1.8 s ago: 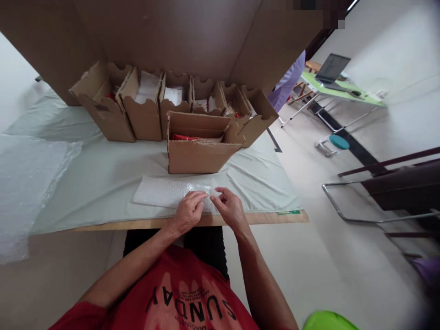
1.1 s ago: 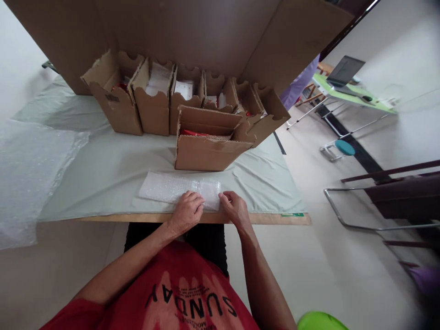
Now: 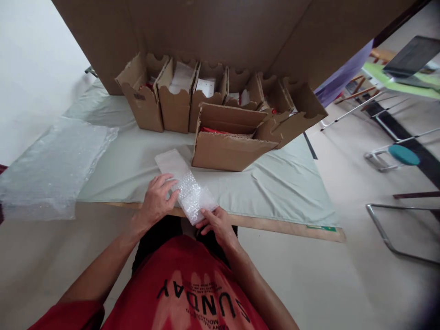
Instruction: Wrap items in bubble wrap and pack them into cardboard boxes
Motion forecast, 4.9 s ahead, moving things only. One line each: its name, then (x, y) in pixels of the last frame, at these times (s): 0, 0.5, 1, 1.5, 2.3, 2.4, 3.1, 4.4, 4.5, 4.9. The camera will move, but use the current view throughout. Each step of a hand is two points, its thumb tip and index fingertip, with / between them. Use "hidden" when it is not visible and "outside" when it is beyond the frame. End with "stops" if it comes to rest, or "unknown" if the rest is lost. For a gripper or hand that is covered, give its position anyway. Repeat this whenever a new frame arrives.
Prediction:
folded bubble wrap strip: (186, 185) (179, 186) (178, 185) (177, 182) (177, 178) (175, 176) (178, 184) (179, 195) (179, 200) (203, 196)
left hand: (176, 190)/(179, 183) (175, 203)/(177, 190) (177, 201)/(181, 189) (174, 215)/(181, 209) (173, 203)/(175, 195) (171, 202)/(175, 195) (167, 193)/(172, 189) (173, 199)/(173, 188) (174, 200)/(177, 194) (199, 199)/(204, 186)
right hand: (200, 207)/(201, 207) (203, 218)/(204, 222) (195, 220)/(186, 212) (190, 213)/(186, 206) (188, 200)/(186, 191) (191, 200)/(185, 193) (183, 200)/(181, 189) (182, 199)/(188, 198) (183, 203)/(188, 200) (208, 200)/(201, 192)

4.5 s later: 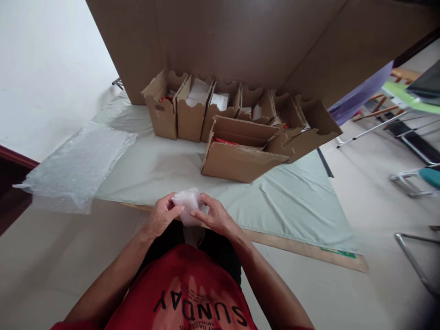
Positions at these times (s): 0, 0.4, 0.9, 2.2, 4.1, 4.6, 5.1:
folded bubble wrap strip: (187, 205) (212, 203) hidden (219, 155) hidden hidden hidden
cardboard box with red snack packets: (241, 152) (241, 152) (248, 155) (249, 154) (230, 165) (242, 167) (242, 166)
left hand: (183, 205)/(185, 199) (208, 206)/(214, 194) (218, 151)/(226, 147) (217, 159)/(225, 157) (195, 154)/(203, 152) (194, 156)/(204, 156) (188, 154)/(201, 155)
right hand: (191, 209)/(196, 206) (216, 208)/(210, 199) unknown

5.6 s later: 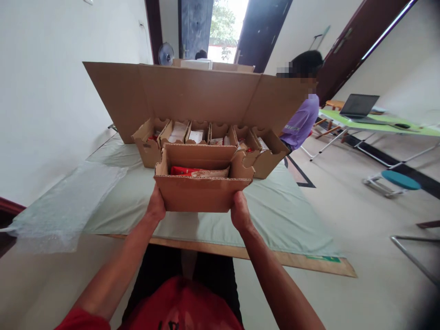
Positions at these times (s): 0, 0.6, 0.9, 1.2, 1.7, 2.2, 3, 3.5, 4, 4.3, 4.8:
cardboard box with red snack packets: (201, 181) (218, 182) (213, 182) (180, 188) (157, 188) (112, 181) (127, 142) (130, 141) (130, 140) (126, 144) (126, 144)
left hand: (159, 177)/(169, 176) (178, 175)/(188, 178) (172, 174)/(182, 176) (141, 197)/(153, 192) (152, 221)/(123, 195) (114, 207)/(64, 201) (139, 158)/(112, 151) (142, 160)/(116, 151) (142, 158)/(115, 151) (154, 180)/(147, 170) (163, 228)/(162, 213)
right hand: (239, 194)/(227, 182) (248, 200)/(241, 187) (236, 197)/(233, 186) (199, 193)/(197, 185) (177, 185)/(175, 177) (144, 173)/(152, 158) (172, 194)/(173, 186) (170, 202)/(165, 195) (168, 207)/(164, 199) (165, 219)/(163, 205) (170, 241)/(168, 227)

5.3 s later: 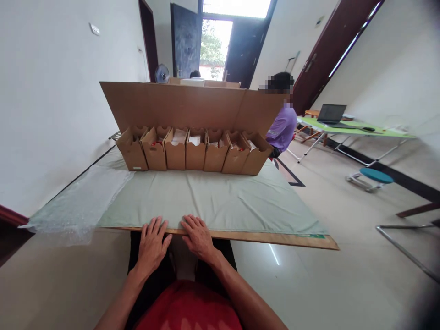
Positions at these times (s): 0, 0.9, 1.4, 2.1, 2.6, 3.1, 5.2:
left hand: (168, 234)/(166, 222) (199, 203)/(200, 193) (197, 224)/(200, 207) (216, 203)/(217, 198) (216, 211)/(219, 199) (217, 221)/(220, 208) (220, 209)/(223, 208)
right hand: (182, 236)/(179, 222) (204, 205)/(203, 194) (204, 213)/(202, 201) (222, 208)/(217, 206) (224, 215)/(218, 210) (223, 219)/(217, 212) unknown

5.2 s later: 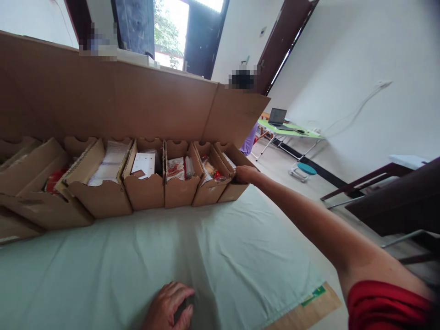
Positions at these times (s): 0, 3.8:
left hand: (190, 304)/(195, 296) (118, 324)/(109, 269)

